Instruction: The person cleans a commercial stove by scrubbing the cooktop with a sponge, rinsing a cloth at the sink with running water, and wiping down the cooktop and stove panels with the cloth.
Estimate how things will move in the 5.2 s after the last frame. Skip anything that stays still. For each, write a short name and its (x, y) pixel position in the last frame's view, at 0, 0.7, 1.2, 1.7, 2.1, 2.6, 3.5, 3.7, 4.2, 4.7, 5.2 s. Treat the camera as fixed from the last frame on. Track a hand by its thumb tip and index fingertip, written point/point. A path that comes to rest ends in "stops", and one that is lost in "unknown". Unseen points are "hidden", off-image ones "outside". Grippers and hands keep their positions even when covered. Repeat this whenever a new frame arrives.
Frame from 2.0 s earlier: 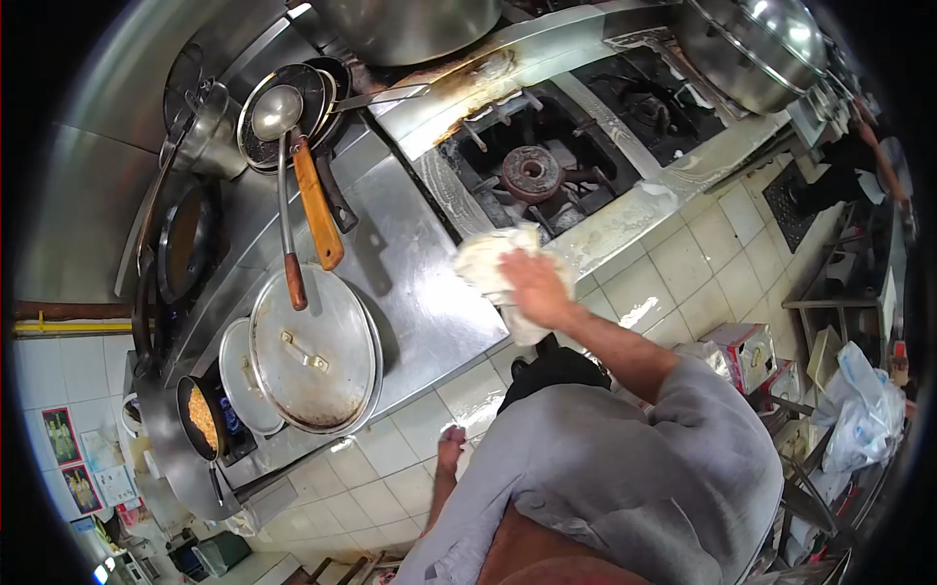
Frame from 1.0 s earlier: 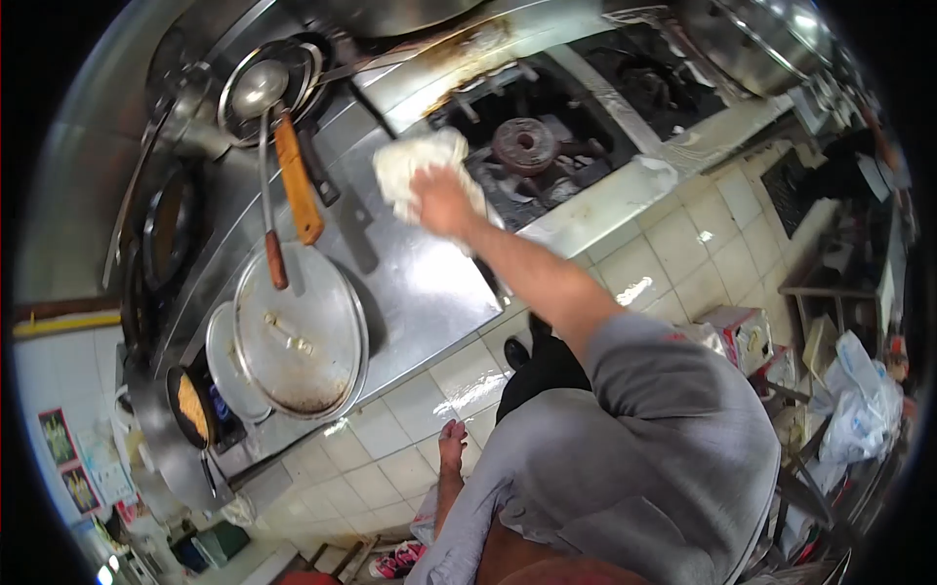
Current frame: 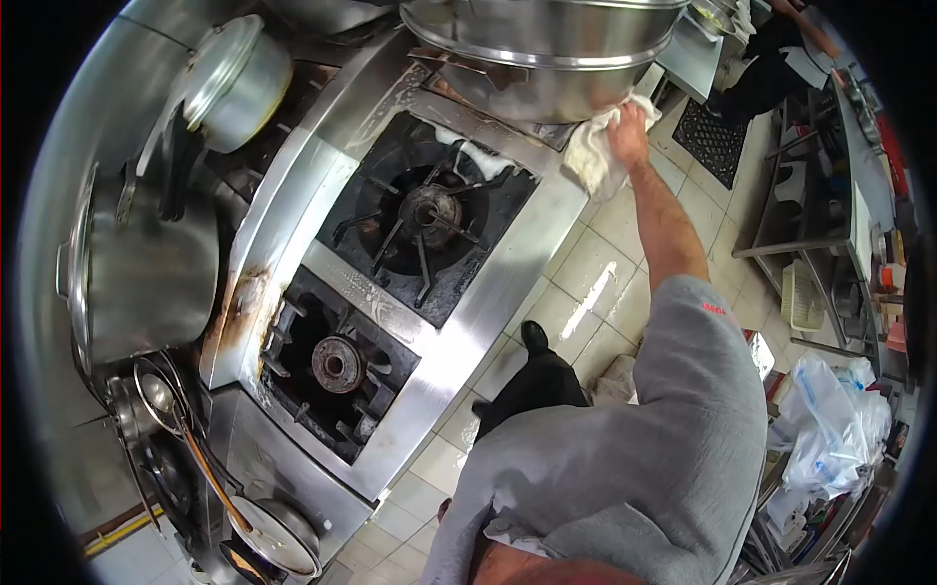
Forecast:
white cloth: (600, 148) (611, 139) (650, 81) (558, 223) (465, 255) (325, 286) (365, 485) (360, 485) (479, 320) (348, 147) (412, 106)
left hand: (454, 491)/(445, 488) (445, 433)/(440, 434) (499, 407)/(490, 411) (513, 410)/(504, 408) (479, 446)/(473, 447) (527, 464)/(524, 464) (517, 492)/(515, 490) (525, 494)/(520, 492) (494, 486)/(492, 484) (482, 471)/(481, 470) (472, 453)/(472, 452)
right hand: (609, 122)/(617, 103) (620, 110)/(625, 93) (654, 53)/(655, 49) (583, 188)/(602, 185) (448, 256)/(438, 233) (321, 287)/(323, 279) (397, 488)/(374, 496) (390, 487)/(367, 497) (497, 319)/(467, 310) (352, 144)/(334, 129) (410, 96)/(412, 95)

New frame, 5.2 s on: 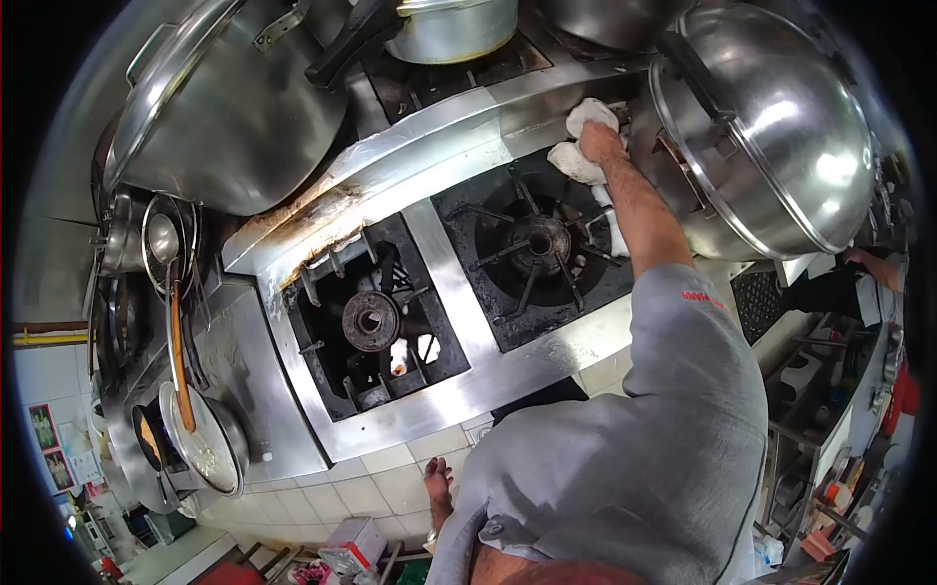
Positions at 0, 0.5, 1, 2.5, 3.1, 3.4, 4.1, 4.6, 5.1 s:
white cloth: (584, 143) (643, 298) (599, 173) (523, 377) (764, 249) (760, 267) (419, 419) (298, 418) (261, 369)
left hand: (441, 459)/(438, 457) (437, 451)/(432, 446) (439, 469)/(434, 466) (462, 468)/(453, 459) (536, 475)/(522, 469) (523, 479)/(509, 474) (447, 543)/(445, 538) (404, 536)/(403, 531) (387, 545)/(386, 541)
right hand: (589, 135)/(588, 133) (655, 292)/(657, 289) (604, 172)/(589, 151) (541, 403)/(521, 393) (762, 253)/(764, 230) (764, 262)/(761, 244) (428, 445)/(408, 433) (280, 422)/(268, 404) (233, 368)/(225, 348)

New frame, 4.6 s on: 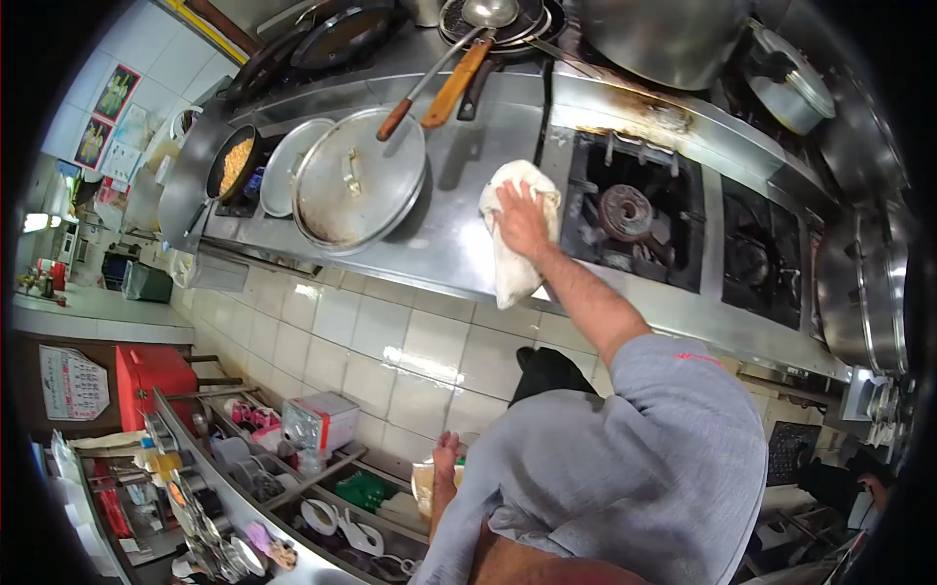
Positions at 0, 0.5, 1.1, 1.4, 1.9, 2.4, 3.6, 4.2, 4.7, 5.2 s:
white cloth: (517, 227) (481, 170) (436, 263) (459, 231) (455, 227) (455, 227) hidden hidden hidden hidden
left hand: (455, 434)/(450, 431) (424, 434)/(419, 430) (352, 381)/(352, 377) (350, 373)/(351, 369) (303, 394)/(305, 394) (252, 394)/(258, 396) (198, 343)/(201, 346) (185, 315)/(188, 321) (183, 306)/(187, 312) (178, 295)/(181, 301)
right hand: (496, 215)/(501, 190) (454, 146)/(459, 127) (434, 270)/(421, 253) (455, 216)/(480, 189) (326, 304)/(319, 291) (208, 315)/(203, 307) (166, 174)/(167, 170) (170, 151)/(171, 149) (178, 157)/(181, 155) (177, 158)/(179, 155)

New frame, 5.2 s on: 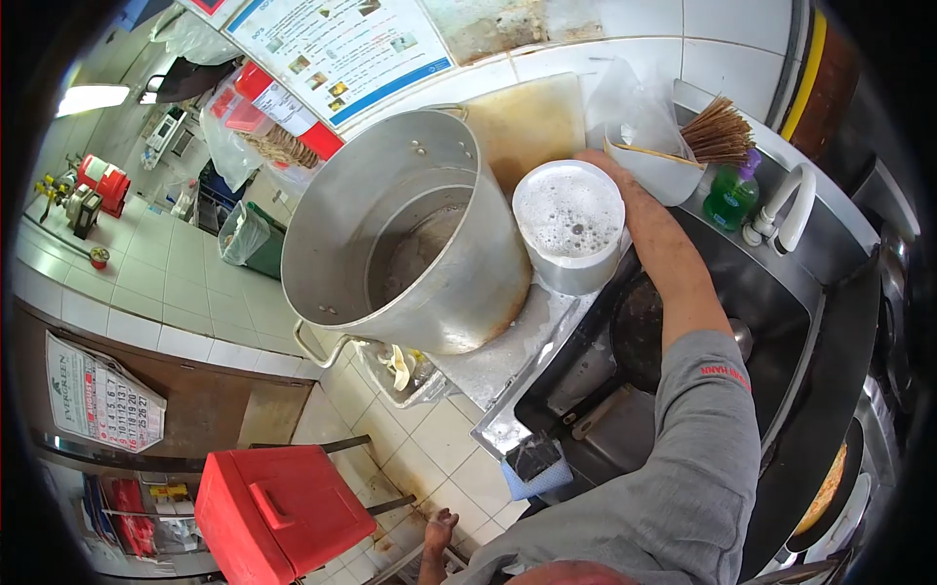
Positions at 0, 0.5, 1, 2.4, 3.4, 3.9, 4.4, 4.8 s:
grey-green sponge: hidden (610, 135) (550, 353) (554, 345) (635, 527) (628, 512) (648, 463) (644, 456)
black scouring pad: hidden hidden hidden (624, 288) (659, 452) (663, 511) (679, 487) (669, 502)
left hand: (458, 515)/(447, 509) (479, 424)/(463, 392) (564, 383)/(551, 356) (575, 375)/(551, 331) (632, 530)/(647, 514) (627, 501)/(637, 496) (645, 452)/(659, 451) (644, 416)/(662, 422)
right hand: (569, 176)/(568, 168) (610, 117)/(601, 111) (548, 220)/(538, 209) (671, 240)/(646, 234) (656, 534)/(674, 510) (656, 507)/(659, 492) (669, 480)/(679, 481) (659, 496)/(682, 500)

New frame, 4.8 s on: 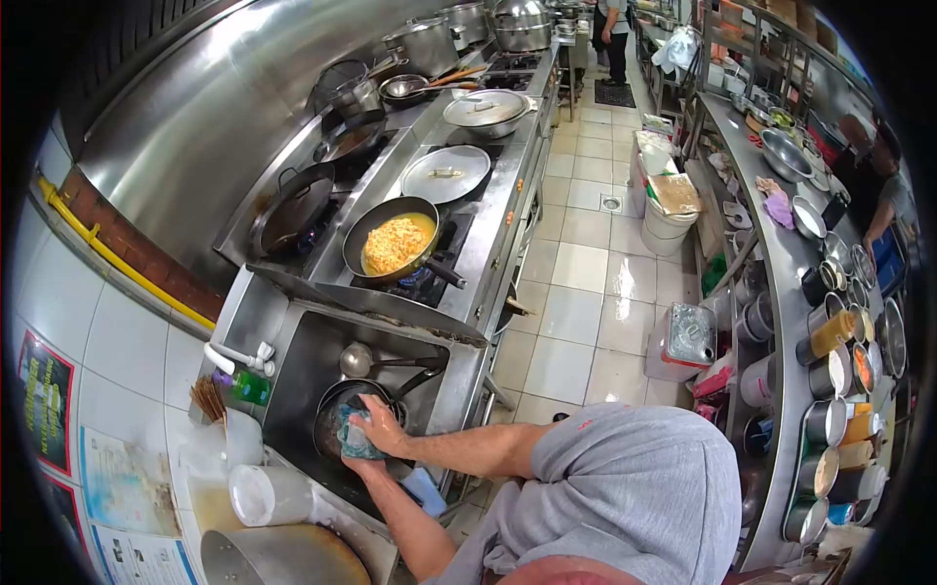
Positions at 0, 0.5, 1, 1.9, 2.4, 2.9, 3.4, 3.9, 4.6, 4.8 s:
grey-green sponge: (356, 430) (416, 430) (516, 375) (612, 169) (625, 138) (612, 112) (584, 90) (575, 70) (558, 61) (559, 71)
black scouring pad: (360, 402) (401, 397) (489, 348) (602, 173) (618, 131) (606, 109) (579, 87) (571, 70) (559, 60) (557, 71)
left hand: (345, 436)/(350, 421) (235, 487)/(232, 492) (293, 421)/(291, 417) (617, 194)/(600, 179) (603, 135)/(596, 135) (582, 108)/(576, 110) (564, 80)/(559, 81) (554, 64)/(548, 60) (544, 63)/(536, 62) (544, 64)/(535, 63)
right hand: (352, 414)/(358, 393) (409, 421)/(397, 386) (520, 359)/(499, 326) (605, 168)/(600, 172) (620, 130)/(622, 132) (608, 107)/(609, 109) (581, 85)/(581, 86) (573, 70)/(574, 70) (559, 61)/(559, 60) (560, 69)/(559, 68)

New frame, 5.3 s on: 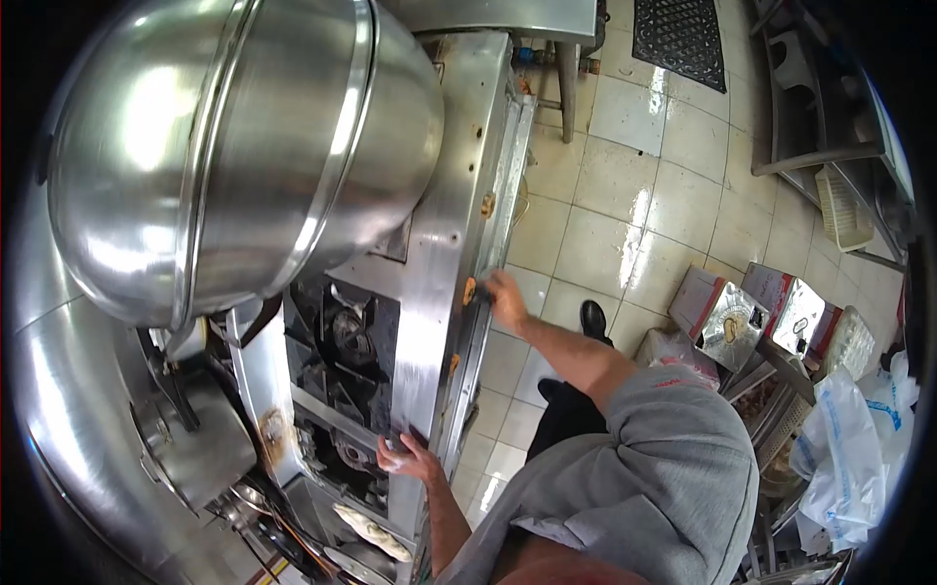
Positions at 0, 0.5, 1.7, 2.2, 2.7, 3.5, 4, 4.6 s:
black scouring pad: (485, 288) (489, 257) (468, 358) (444, 429) (462, 386) (446, 428) (441, 466) (444, 451)
left hand: (403, 434)/(379, 439) (403, 437)/(379, 441) (409, 497)/(386, 495) (408, 490)/(383, 489) (406, 489)/(382, 488) (407, 503)/(385, 500) stops
right hand: (493, 289)/(484, 271) (492, 273)/(486, 259) (470, 364)/(461, 352) (452, 426)/(449, 417) (466, 398)/(461, 386) (448, 436)/(448, 423) (446, 468)/(445, 462) (450, 449)/(451, 437)

